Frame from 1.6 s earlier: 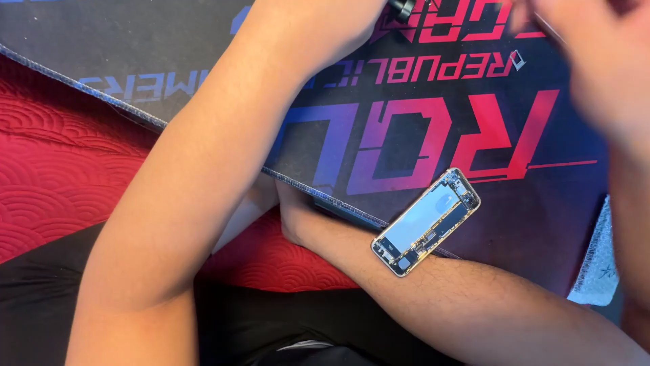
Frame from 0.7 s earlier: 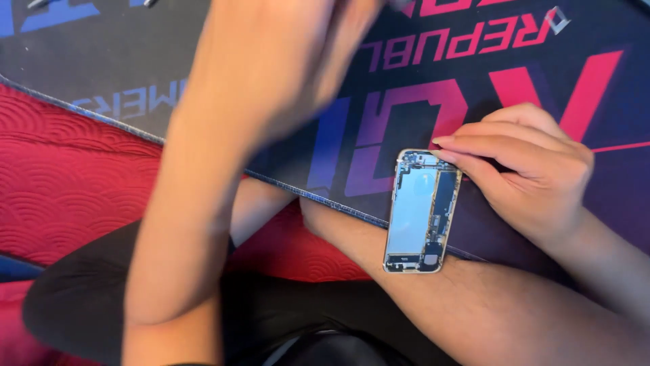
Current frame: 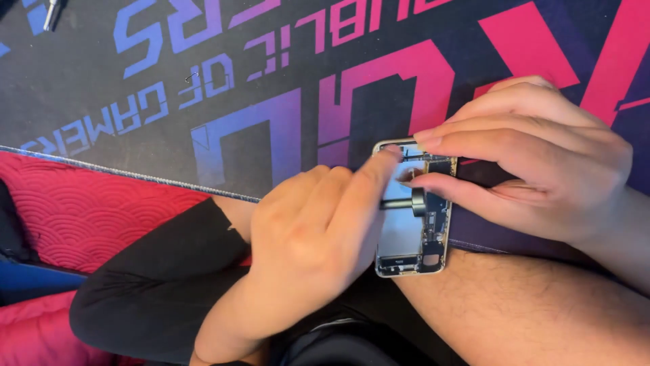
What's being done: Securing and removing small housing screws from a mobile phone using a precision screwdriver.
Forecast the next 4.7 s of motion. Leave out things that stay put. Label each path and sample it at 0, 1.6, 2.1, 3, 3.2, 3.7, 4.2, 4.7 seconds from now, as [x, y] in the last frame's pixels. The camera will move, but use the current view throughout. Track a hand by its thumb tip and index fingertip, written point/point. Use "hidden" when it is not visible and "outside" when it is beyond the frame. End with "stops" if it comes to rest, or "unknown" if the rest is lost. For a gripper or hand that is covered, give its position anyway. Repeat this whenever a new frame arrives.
opened phone housing: [414, 208] [425, 210] [423, 213] [418, 221] stops
dark precision screwdriver: [396, 203] hidden outside outside stops
dark precision screwdriver: [53, 10] [53, 10] [53, 10] outside [118, 103] [68, 303] [330, 259] [349, 239]
left hand: [364, 177]/[395, 151] outside outside outside [100, 69]/[93, 49] [166, 251]/[177, 222] [364, 252]/[341, 245] [380, 247]/[373, 222]
right hand: [406, 178]/[426, 145] [421, 185]/[404, 178] [409, 220]/[408, 186] [415, 227]/[408, 202] [415, 227]/[407, 203] [408, 225]/[404, 201] [406, 223]/[395, 193] [406, 221]/[399, 193]

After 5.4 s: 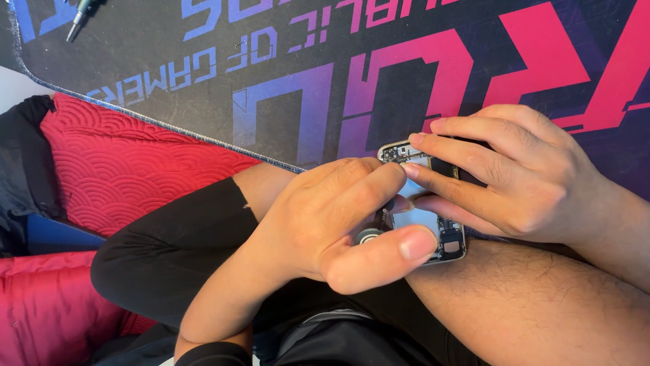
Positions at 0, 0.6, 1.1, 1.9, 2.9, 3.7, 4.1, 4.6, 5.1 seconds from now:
opened phone housing: [424, 203] [424, 202] [424, 201] [422, 202] [426, 202] [429, 204] [430, 183] stops
dark precision screwdriver: [380, 219] [412, 209] [408, 205] [377, 180] [330, 36] outside [224, 121] [381, 213] [382, 214]
left hand: [419, 230]/[407, 180] [474, 222]/[475, 248] [460, 236]/[480, 259] [399, 195]/[382, 192] outside outside [216, 109]/[248, 37] [393, 150]/[413, 136] [403, 183]/[401, 152]
right hand: [419, 200]/[411, 164] [426, 196]/[424, 169] [423, 195]/[412, 162] [419, 197]/[408, 161] [419, 193]/[412, 158] [417, 192]/[422, 147] [449, 179]/[480, 118] [502, 176]/[526, 188] [499, 122]/[502, 132]

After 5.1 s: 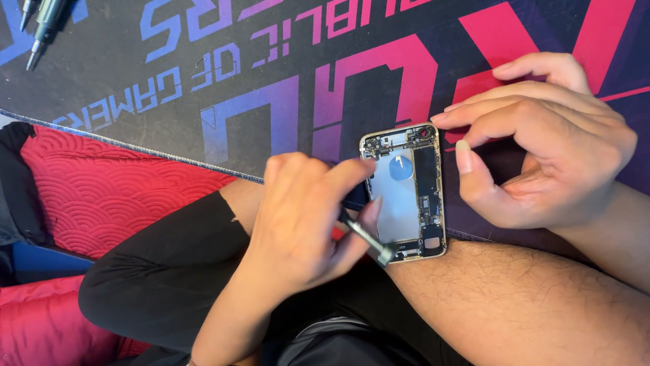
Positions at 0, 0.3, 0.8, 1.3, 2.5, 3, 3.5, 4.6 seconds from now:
opened phone housing: [404, 193] [408, 192] [413, 193] [412, 193] [410, 197] [411, 196] [420, 202] [412, 198]
dark precision screwdriver: [355, 228] [222, 93] outside [150, 81] stops
dark precision screwdriver: [48, 22] [48, 22] [99, 64] [169, 121] [338, 185] [409, 196] [463, 204] [400, 164]
left hand: [373, 197]/[368, 166] [210, 116]/[202, 93] outside [167, 133]/[147, 101] [366, 163]/[218, 130] [413, 151]/[367, 170] [516, 204]/[539, 213] [412, 167]/[381, 137]
right hand: [459, 131]/[466, 139] [441, 135]/[457, 138] [444, 135]/[464, 137] [436, 128]/[458, 128] [462, 133]/[464, 136] [457, 138]/[460, 137] [460, 135]/[459, 140] [473, 137]/[459, 135]

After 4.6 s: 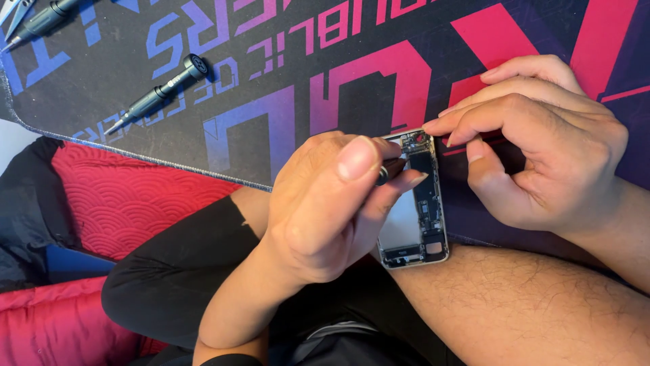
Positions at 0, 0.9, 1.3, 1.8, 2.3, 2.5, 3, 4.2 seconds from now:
dark precision screwdriver: [390, 169] [346, 177] [321, 63] [314, 90] [365, 219] [368, 219] [363, 222] [303, 218]
left hand: [407, 170]/[365, 143] [395, 181]/[378, 150] [329, 38]/[349, 18] [334, 53]/[318, 28] [402, 201]/[397, 183] [400, 191]/[397, 185] [394, 193]/[393, 182] [323, 224]/[335, 190]
right hand: [467, 139]/[457, 137] [465, 126]/[457, 135] stops

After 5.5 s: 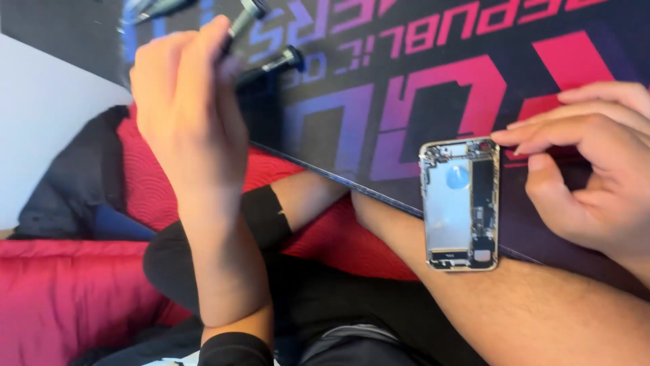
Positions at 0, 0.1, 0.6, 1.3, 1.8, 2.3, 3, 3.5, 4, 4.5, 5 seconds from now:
opened phone housing: [460, 204] [460, 205] [458, 210] [451, 210] [454, 206] [445, 187] [453, 207] [450, 213] stops
dark precision screwdriver: [262, 71] [262, 71] [262, 71] [446, 272] [460, 261] [504, 268] [478, 251] [372, 147] [382, 101] [360, 104] [310, 141]
dark precision screwdriver: [234, 30] [219, 17] [213, 18] stops
left hand: [231, 61]/[234, 42] [204, 35]/[205, 10] [235, 56]/[213, 30] [453, 269]/[462, 244] [463, 278]/[480, 235] [525, 314]/[551, 297] [482, 287]/[470, 217] [413, 118]/[419, 101] [423, 70]/[425, 60] [418, 97]/[389, 68] [293, 107]/[290, 107]
right hand: [533, 143]/[517, 150] [524, 162]/[528, 144] [450, 272]/[468, 156] [457, 273]/[455, 160] [457, 261]/[456, 158] [462, 266]/[455, 162] [457, 249]/[455, 160] [462, 263]/[451, 153] [460, 267]/[450, 153] [462, 266]/[453, 150] [466, 269]/[453, 144]

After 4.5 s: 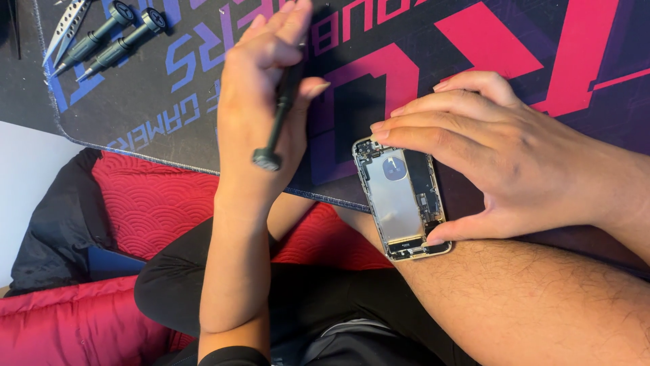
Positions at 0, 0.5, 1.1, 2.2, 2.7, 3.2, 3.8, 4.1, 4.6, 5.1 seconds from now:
opened phone housing: [402, 196] [398, 195] [399, 194] [391, 180] [387, 159] [380, 170] [381, 170] [382, 170] [385, 176] [394, 172]
dark precision screwdriver: [282, 107] [242, 152] [179, 48] [179, 48] hidden hidden hidden hidden hidden hidden
left hand: [326, 91]/[301, 65] [210, 123]/[207, 124] [336, 220]/[313, 230] [343, 173]/[333, 179] [325, 165]/[311, 162] [330, 182]/[337, 191] [326, 177]/[331, 192] [328, 177]/[332, 181] [380, 217]/[359, 193] [380, 206]/[350, 193]
right hand: [423, 248]/[382, 135] [425, 251]/[382, 129] [425, 242]/[390, 126] [420, 189]/[417, 135] [415, 140]/[403, 117] [409, 147]/[397, 119] [408, 141]/[396, 119] [411, 143]/[397, 119] [406, 146]/[395, 125] [420, 216]/[392, 133]

